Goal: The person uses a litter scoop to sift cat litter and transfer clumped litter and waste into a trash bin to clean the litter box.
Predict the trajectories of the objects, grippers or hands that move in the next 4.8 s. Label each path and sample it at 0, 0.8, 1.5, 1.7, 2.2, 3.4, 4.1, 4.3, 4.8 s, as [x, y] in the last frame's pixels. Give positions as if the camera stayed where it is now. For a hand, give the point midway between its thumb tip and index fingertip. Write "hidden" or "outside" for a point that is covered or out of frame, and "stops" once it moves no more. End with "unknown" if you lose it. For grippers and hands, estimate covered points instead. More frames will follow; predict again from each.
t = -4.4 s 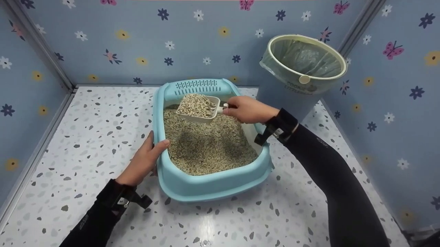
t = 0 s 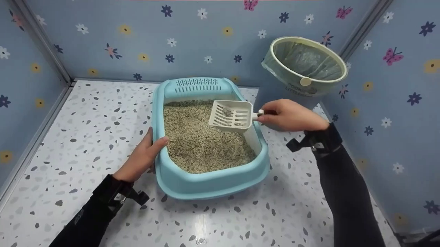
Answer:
beige slotted litter scoop: [240, 116] [234, 108] [273, 57] [291, 48] [310, 54] [308, 55] [257, 63] [230, 86] [208, 111]
right hand: [251, 117] [249, 113] [284, 71] [301, 63] [314, 63] [320, 60] [267, 75] [242, 91] [220, 116]

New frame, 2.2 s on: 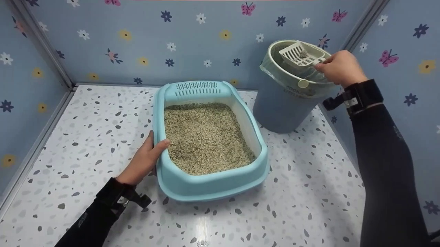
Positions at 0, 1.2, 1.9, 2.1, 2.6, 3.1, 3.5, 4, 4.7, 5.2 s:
beige slotted litter scoop: [307, 57] [305, 58] [255, 66] [229, 89] [208, 114] [202, 127] [205, 128] [209, 131] stops
left hand: [158, 128] [159, 128] [158, 128] [158, 129] [158, 128] [158, 128] [159, 128] [159, 129] [164, 142] [168, 141]
right hand: [312, 66] [317, 62] [265, 77] [241, 94] [220, 118] [215, 131] [218, 135] [243, 100] [242, 116] [240, 117]

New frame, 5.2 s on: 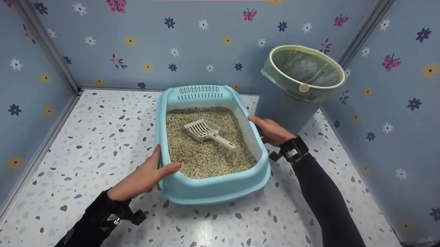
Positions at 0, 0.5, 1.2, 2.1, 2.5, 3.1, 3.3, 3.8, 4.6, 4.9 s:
light blue litter box: [210, 143] [207, 141] [204, 141] [187, 141] [187, 142] [190, 141] [191, 140] [191, 139] [192, 135] [192, 135]
left hand: [170, 145] [159, 133] [154, 146] [115, 130] [125, 142] [126, 119] [124, 134] [127, 144] [116, 146] [130, 149]
right hand: [242, 121] [243, 127] [244, 116] [247, 122] [250, 118] [257, 143] [257, 130] [253, 129] [251, 126] [252, 124]

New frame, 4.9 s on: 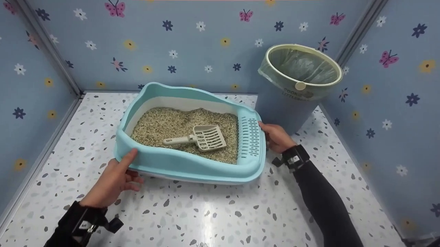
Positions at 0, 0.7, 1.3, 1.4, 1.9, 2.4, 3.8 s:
light blue litter box: [191, 134] [190, 133] [190, 133] [191, 133] [196, 132] [196, 131] [201, 131]
left hand: [131, 149] [132, 119] [163, 148] [162, 146] [152, 124] [150, 140] [156, 132]
right hand: [250, 123] [247, 142] [243, 125] [243, 127] [239, 149] [232, 122] [237, 127]

